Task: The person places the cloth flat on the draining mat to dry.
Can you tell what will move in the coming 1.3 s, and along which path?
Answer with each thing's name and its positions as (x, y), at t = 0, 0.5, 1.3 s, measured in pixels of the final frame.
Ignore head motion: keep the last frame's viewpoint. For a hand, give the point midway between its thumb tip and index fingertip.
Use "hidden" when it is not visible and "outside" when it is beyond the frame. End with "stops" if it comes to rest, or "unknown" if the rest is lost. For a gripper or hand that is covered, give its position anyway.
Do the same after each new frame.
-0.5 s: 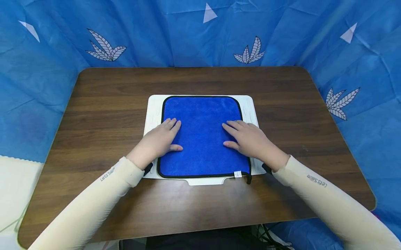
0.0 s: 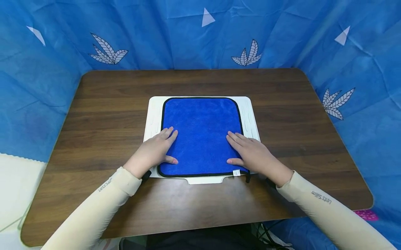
left hand: (176, 148) (181, 159) (170, 162)
right hand: (227, 151) (225, 161) (229, 160)

